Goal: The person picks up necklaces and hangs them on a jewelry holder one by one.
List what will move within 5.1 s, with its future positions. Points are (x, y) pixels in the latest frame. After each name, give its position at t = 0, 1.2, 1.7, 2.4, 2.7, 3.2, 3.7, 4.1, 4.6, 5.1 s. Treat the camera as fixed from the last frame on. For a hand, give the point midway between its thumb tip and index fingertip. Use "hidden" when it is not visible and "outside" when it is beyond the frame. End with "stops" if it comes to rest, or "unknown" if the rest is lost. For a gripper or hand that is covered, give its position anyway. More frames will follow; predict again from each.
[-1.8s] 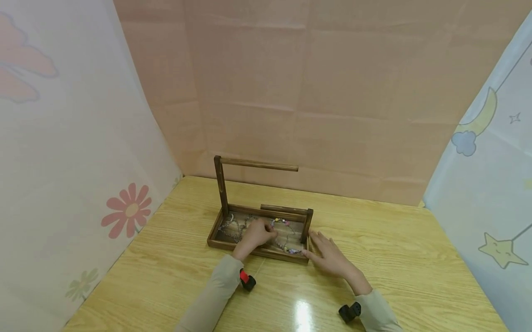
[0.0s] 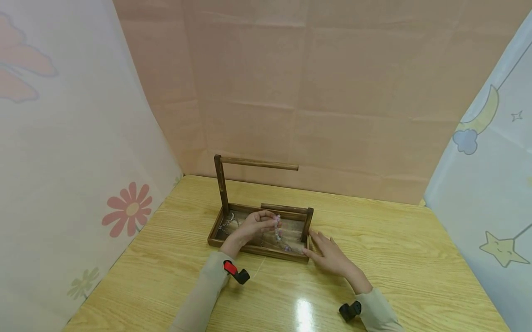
colorful beaded necklace: (279, 232) (280, 233) (278, 232) (271, 226) (266, 223) (262, 220) (258, 216) (257, 214) (253, 210) (251, 209)
left hand: (281, 223) (283, 227) (280, 224) (274, 216) (269, 210) (265, 206) (261, 203) (259, 201) (255, 197) (254, 197)

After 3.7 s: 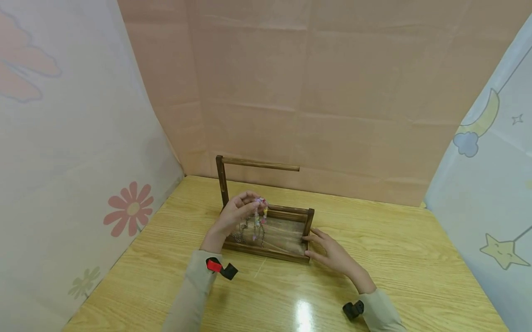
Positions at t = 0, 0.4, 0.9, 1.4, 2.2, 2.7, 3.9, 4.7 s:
colorful beaded necklace: (259, 217) (258, 215) (254, 211) (252, 210) (252, 206) (256, 203) (263, 198) (271, 200)
left hand: (262, 204) (260, 202) (256, 198) (255, 198) (256, 191) (259, 187) (267, 180) (279, 183)

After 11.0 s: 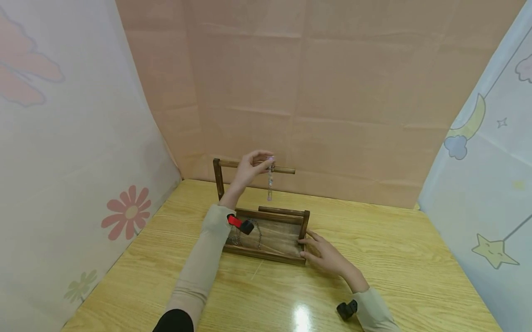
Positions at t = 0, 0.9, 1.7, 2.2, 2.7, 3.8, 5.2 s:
colorful beaded necklace: (270, 180) (257, 180) (253, 180) (250, 180) (246, 180) (236, 180) (235, 187)
left hand: (277, 158) (261, 158) (256, 159) (252, 159) (247, 159) (237, 160) (237, 176)

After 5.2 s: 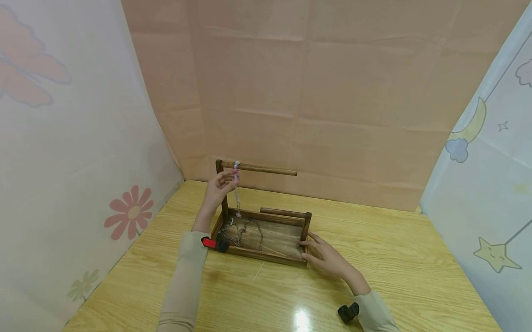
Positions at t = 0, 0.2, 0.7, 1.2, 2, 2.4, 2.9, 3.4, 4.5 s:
left hand: (239, 177) (238, 181) (237, 184) (234, 190) (231, 197) (232, 201) (235, 208) (240, 213) (245, 221)

